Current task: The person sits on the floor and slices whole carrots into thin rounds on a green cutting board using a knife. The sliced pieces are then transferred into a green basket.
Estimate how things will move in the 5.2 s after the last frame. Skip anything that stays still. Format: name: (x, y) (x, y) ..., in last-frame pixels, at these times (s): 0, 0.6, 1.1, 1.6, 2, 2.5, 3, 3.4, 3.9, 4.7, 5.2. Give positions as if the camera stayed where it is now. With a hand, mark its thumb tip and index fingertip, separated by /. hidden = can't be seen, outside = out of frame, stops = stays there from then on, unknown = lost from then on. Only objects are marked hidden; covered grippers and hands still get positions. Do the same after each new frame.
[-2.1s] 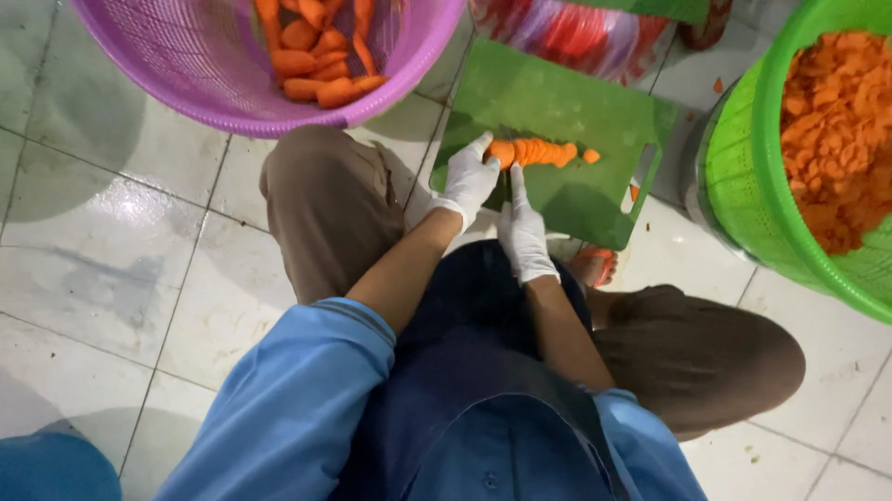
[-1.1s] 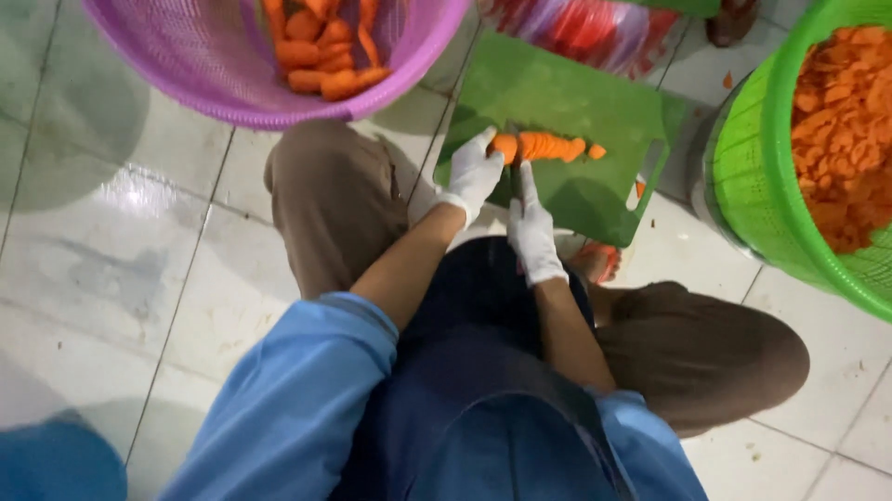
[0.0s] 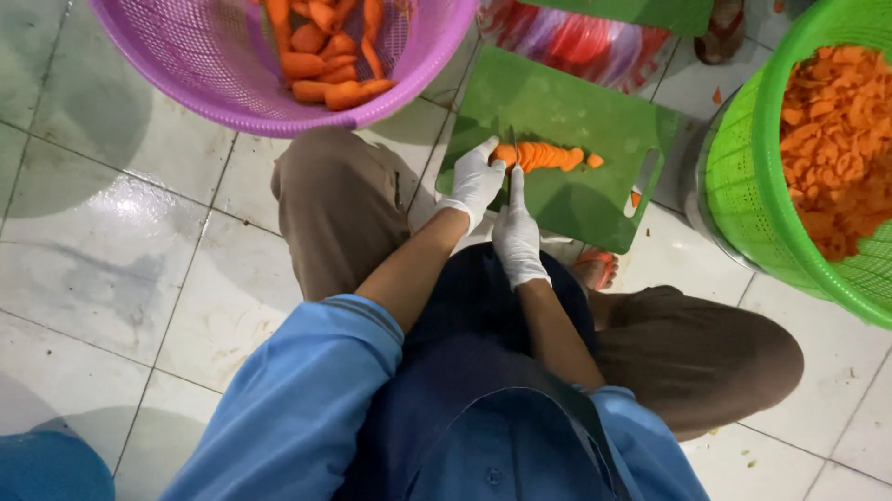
right hand: (503, 213)/(517, 166) (503, 205)/(519, 164) (513, 206)/(518, 181) (512, 215)/(525, 171) (513, 216)/(526, 170) (507, 204)/(519, 164) (509, 208)/(513, 192) (508, 196)/(520, 158) (514, 219)/(528, 171) (514, 210)/(528, 167) (513, 218)/(527, 171)

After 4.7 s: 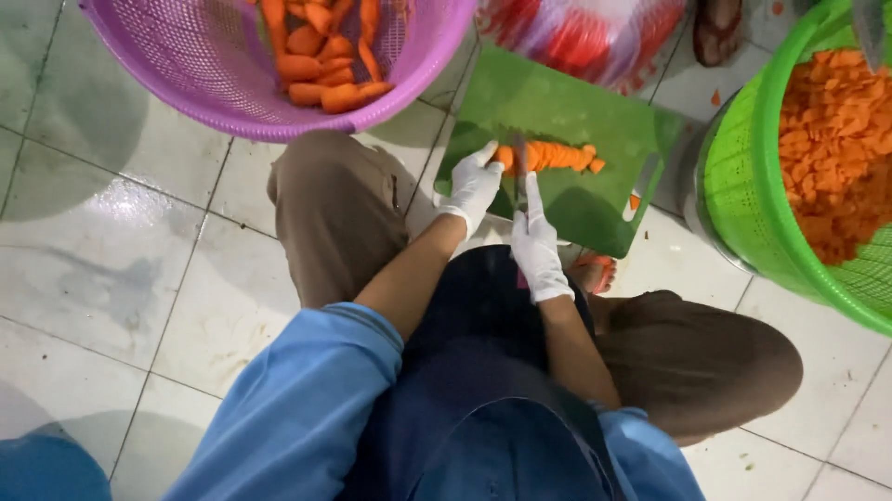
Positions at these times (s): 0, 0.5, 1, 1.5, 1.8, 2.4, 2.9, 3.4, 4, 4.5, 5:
knife with pink handle: (521, 170) (519, 171) (514, 166) (507, 158) (505, 156) (510, 153) (508, 162) (507, 172) (513, 171) (525, 175) (523, 176)

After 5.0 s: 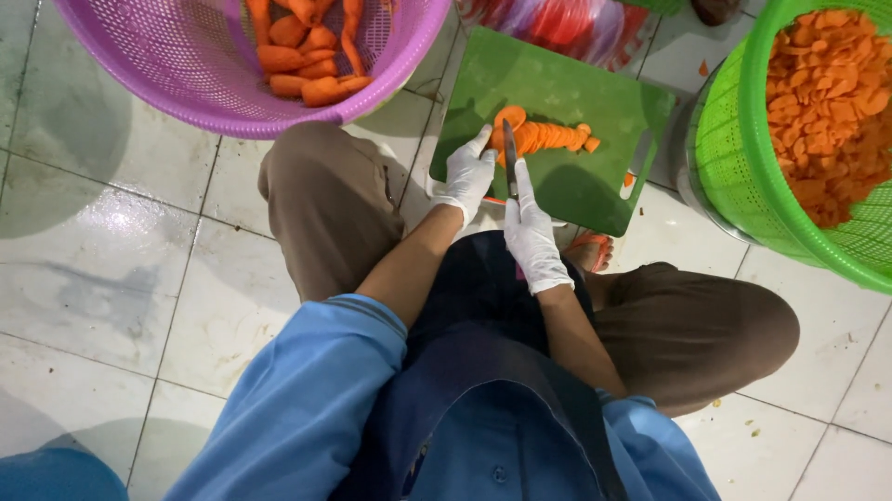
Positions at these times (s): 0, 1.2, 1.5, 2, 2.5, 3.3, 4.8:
knife with pink handle: (510, 156) (506, 149) (502, 150) (500, 142) (507, 137) (496, 143) (497, 142)
left hand: (496, 151)/(491, 129) (497, 149)/(490, 129) (497, 145)/(490, 130) (494, 138)/(488, 126) (495, 135)/(490, 122) (492, 138)/(485, 121) (496, 130)/(485, 112)
right hand: (508, 206)/(518, 163) (502, 192)/(513, 147) (502, 192)/(509, 147) (503, 190)/(509, 142) (506, 173)/(511, 144) (506, 190)/(514, 173) (492, 177)/(498, 174)

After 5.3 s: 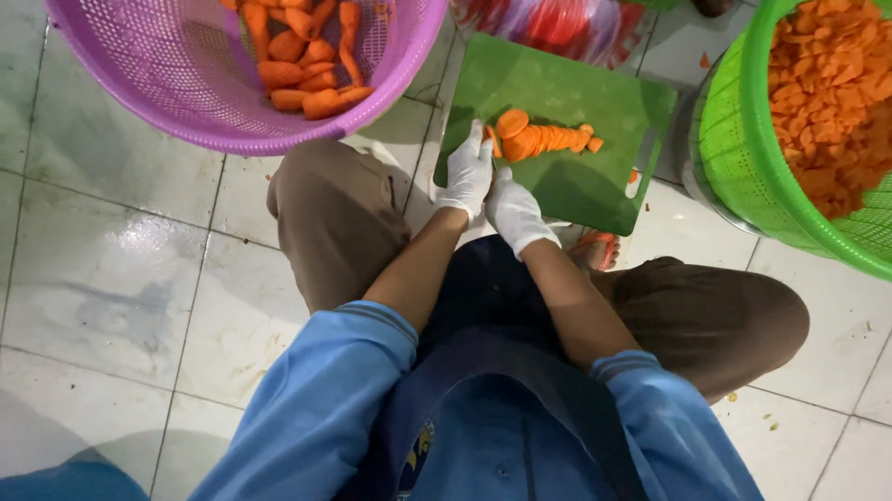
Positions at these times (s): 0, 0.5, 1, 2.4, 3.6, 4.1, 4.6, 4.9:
knife with pink handle: (492, 161) (531, 150) (690, 121) (527, 207) (487, 152) (483, 150) (523, 160) (531, 151)
carrot being sliced: (491, 141) (481, 129) (480, 147) (479, 148) (475, 148) (471, 146) hidden hidden
left hand: (489, 142)/(478, 121) (470, 132)/(469, 111) (542, 145)/(537, 126) (478, 165)/(471, 132) (478, 161)/(464, 134) (471, 157)/(461, 129) (483, 131)/(476, 112) (490, 89)/(483, 92)
right hand: (493, 188)/(505, 177) (522, 178)/(522, 175) (691, 111)/(673, 117) (530, 241)/(541, 247) (515, 206)/(499, 158) (502, 212)/(494, 167) (527, 212)/(533, 166) (530, 202)/(538, 157)

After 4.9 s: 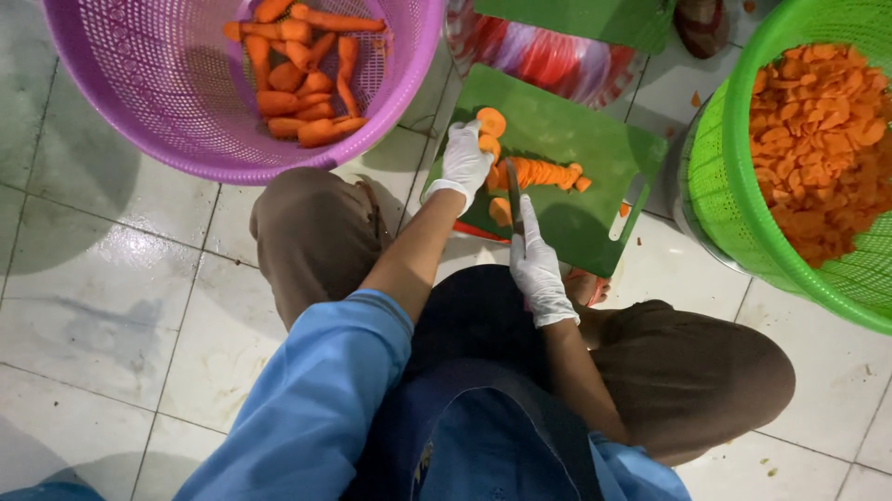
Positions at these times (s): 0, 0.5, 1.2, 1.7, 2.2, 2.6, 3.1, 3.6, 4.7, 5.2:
knife with pink handle: (514, 192) (517, 185) (502, 196) (488, 173) (484, 167) (487, 183) (543, 203) (521, 220) (536, 222) (532, 222)
large round carrot slice: (489, 122) (492, 127) (484, 154) (481, 153) (484, 154) (482, 158) (480, 142) stops
left hand: (480, 129)/(473, 130) (488, 131)/(481, 101) (480, 152)/(481, 132) (473, 155)/(472, 138) (475, 162)/(476, 150) (475, 160)/(474, 151) (516, 188)/(516, 155) (496, 171)/(499, 153) (511, 166)/(503, 146) (505, 189)/(509, 143)
right hand: (512, 242)/(521, 198) (511, 223)/(518, 193) (505, 238)/(509, 194) (497, 218)/(497, 174) (491, 218)/(493, 176) (497, 229)/(498, 185) (533, 248)/(552, 204) (516, 256)/(527, 217) (532, 264)/(547, 222) (529, 247)/(535, 233)

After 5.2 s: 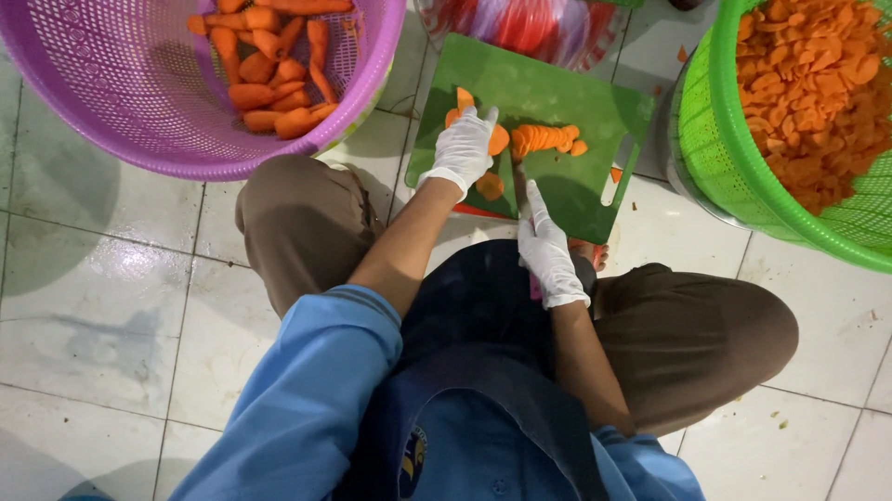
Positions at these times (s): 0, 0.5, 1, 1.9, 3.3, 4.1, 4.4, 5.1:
knife with pink handle: (521, 189) (520, 182) (499, 162) (493, 155) (549, 169) (525, 123) (524, 120) (560, 168)
left hand: (492, 159)/(492, 110) (478, 156)/(487, 114) (479, 138)/(476, 136) (485, 143)/(482, 133) (524, 120)/(520, 118) (505, 119)/(505, 114) (499, 134)/(499, 135) (422, 112)/(418, 110)
right hand: (521, 215)/(526, 201) (517, 214)/(525, 172) (505, 209)/(511, 162) (500, 210)/(500, 157) (551, 214)/(561, 168) (525, 178)/(532, 136) (529, 171)/(532, 127) (541, 191)/(564, 164)

